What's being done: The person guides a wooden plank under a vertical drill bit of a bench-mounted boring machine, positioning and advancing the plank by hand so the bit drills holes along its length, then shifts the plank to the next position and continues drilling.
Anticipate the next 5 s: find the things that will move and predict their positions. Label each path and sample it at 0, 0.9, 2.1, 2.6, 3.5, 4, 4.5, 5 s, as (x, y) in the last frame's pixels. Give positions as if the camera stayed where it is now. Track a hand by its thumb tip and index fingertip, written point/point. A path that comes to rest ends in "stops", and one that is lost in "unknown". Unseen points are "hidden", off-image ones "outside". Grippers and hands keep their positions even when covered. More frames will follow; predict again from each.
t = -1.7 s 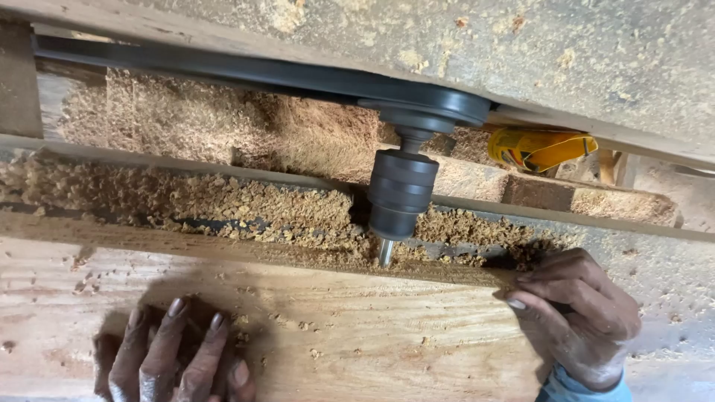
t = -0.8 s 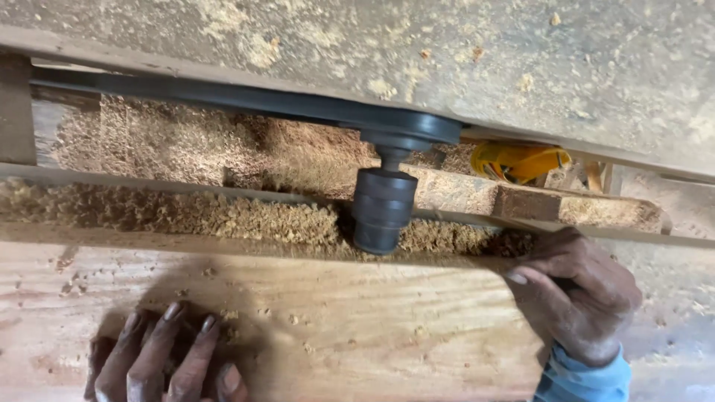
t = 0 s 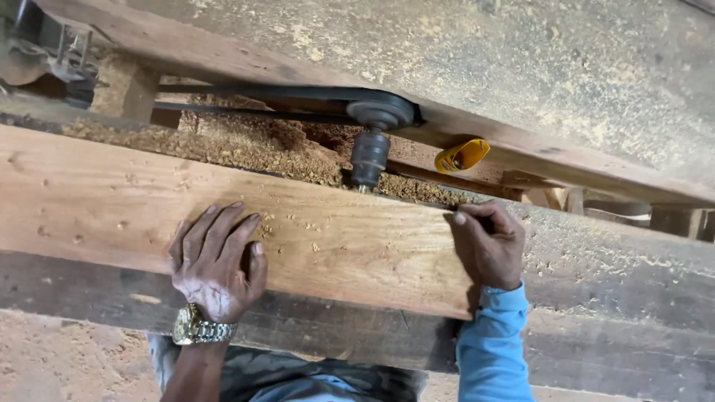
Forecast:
long light wooden plank: (240, 223) (209, 227) (148, 199) (240, 184) (110, 205) (125, 216) (225, 211) (269, 238)
left hand: (253, 240)/(255, 219) (250, 242)/(242, 220) outside unknown
right hand: (461, 219)/(463, 212) (470, 199)/(473, 200) (465, 252)/(480, 242) (479, 254)/(486, 250) (458, 255)/(496, 225) (493, 243)/(509, 210) (484, 207)/(491, 211) (466, 239)/(469, 232)

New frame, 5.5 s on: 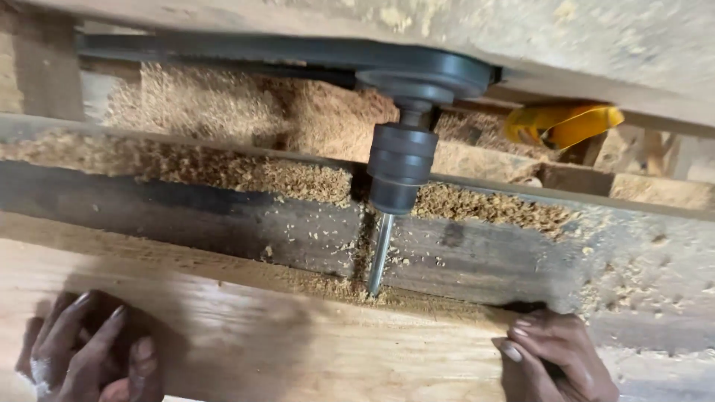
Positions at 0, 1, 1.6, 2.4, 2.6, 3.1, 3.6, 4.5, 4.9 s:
left hand: (146, 336)/(120, 316) (130, 340)/(110, 324) (125, 344)/(101, 325) (115, 334)/(96, 324) (121, 340)/(100, 325) (109, 345)/(101, 329) (114, 343)/(114, 311) (103, 346)/(107, 319) (99, 344)/(107, 319)
right hand: (508, 336)/(521, 332) (490, 336)/(502, 327) (488, 332)/(503, 325) (486, 329)/(498, 322) (487, 327)/(498, 322) (513, 334)/(524, 318) outside/(532, 368) outside/(527, 382) outside/(532, 377)

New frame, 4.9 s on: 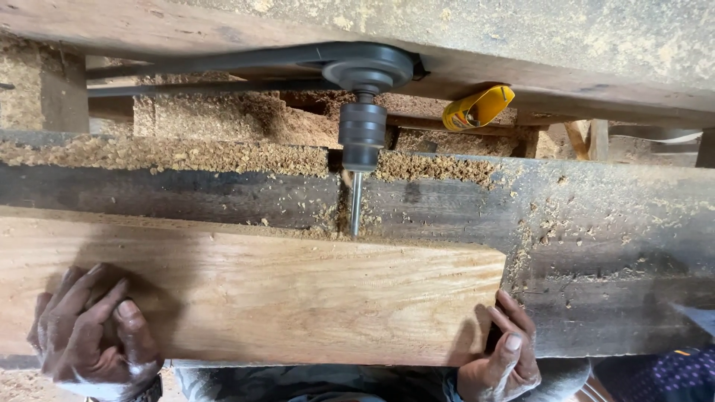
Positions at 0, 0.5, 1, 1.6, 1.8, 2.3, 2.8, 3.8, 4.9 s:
long light wooden plank: (251, 295) (250, 293) (251, 290) (254, 288) (254, 289) (257, 287) (254, 284) (222, 294) (211, 311)
left hand: (115, 315)/(119, 298) (114, 314)/(118, 296) (116, 309)/(119, 293) (110, 309)/(116, 293) (115, 310)/(118, 292) (118, 308)/(124, 287) (112, 305)/(124, 288) (126, 295)/(129, 287) (113, 308)/(122, 302)
right hand: (518, 334)/(490, 313) (513, 320)/(494, 307) (517, 317)/(499, 303) (525, 318)/(504, 302) (528, 319)/(503, 303) (532, 316)/(509, 304) (538, 316)/(514, 303) (453, 274)/(481, 253) (499, 339)/(489, 310)

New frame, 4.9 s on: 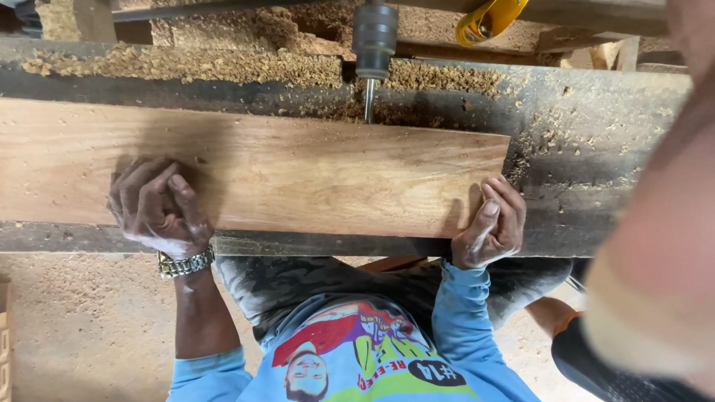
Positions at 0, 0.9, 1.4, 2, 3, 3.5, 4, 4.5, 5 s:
long light wooden plank: (251, 173) (244, 168) (243, 158) (254, 151) (226, 178) (247, 181) (241, 189) (242, 191) (263, 187)
left hand: (173, 174)/(179, 174) (167, 171)/(172, 166) (163, 164)/(170, 160) (167, 158)/(174, 154) (158, 179)/(165, 178) (172, 182)/(178, 181) (171, 189)/(178, 187) (174, 202)/(177, 194) (174, 199)/(175, 201)
right hand: (495, 203)/(488, 186) (505, 198)/(494, 189) (524, 180)/(509, 179) (510, 167)/(509, 164) (475, 156)/(481, 142) (472, 171)/(482, 153) (469, 172)/(481, 149) (468, 169)/(475, 156) (467, 174)/(472, 165)

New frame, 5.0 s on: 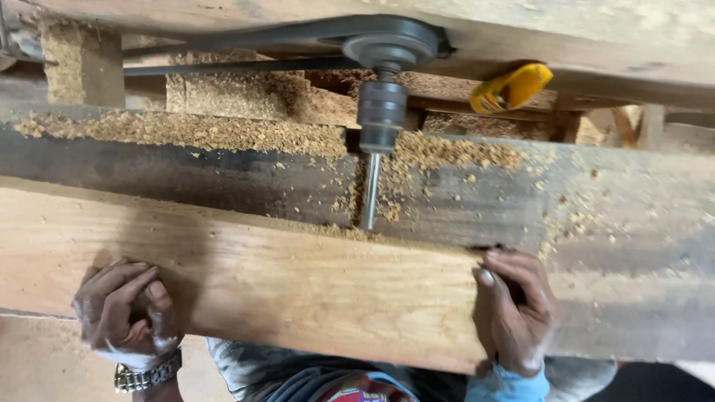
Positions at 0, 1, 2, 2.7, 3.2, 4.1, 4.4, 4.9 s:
long light wooden plank: (246, 279) (271, 271) (277, 284) (273, 284) (278, 282) (275, 281) stops
left hand: (148, 284)/(152, 279) (139, 292)/(132, 289) (154, 324)/(139, 312) (152, 303)/(162, 292) (156, 298)/(168, 290) (151, 304)/(162, 290) (151, 303)/(163, 292) (148, 295)/(160, 286)
right hand: (483, 270)/(490, 261) (482, 264)/(485, 264) (483, 268)/(485, 268) (525, 361)/(522, 309) (525, 367)/(509, 317) (527, 353)/(509, 310) (526, 351)/(511, 307) (533, 354)/(512, 308)

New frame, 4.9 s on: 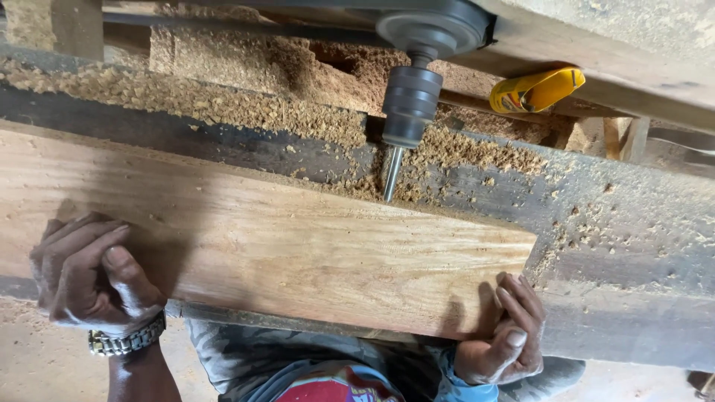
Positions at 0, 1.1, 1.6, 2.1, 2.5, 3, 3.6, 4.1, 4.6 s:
long light wooden plank: (265, 240) (253, 229) (253, 231) (249, 228) (236, 217) (244, 242) (247, 227) (265, 217) (262, 215)
left hand: (111, 250)/(126, 241) (93, 236)/(116, 223) (96, 233)/(118, 221) (95, 226)/(111, 214) (141, 206)/(133, 185) (122, 226)/(130, 214) (98, 222)/(110, 208) (98, 227)/(114, 216) (93, 222)/(112, 211)
right hand: (522, 333)/(501, 289) (536, 320)/(504, 280) (543, 321)/(509, 278) (545, 307)/(523, 274) (488, 267)/(522, 244) (500, 297)/(503, 278) (548, 317)/(521, 280) (549, 319)/(517, 280) (558, 305)/(513, 270)

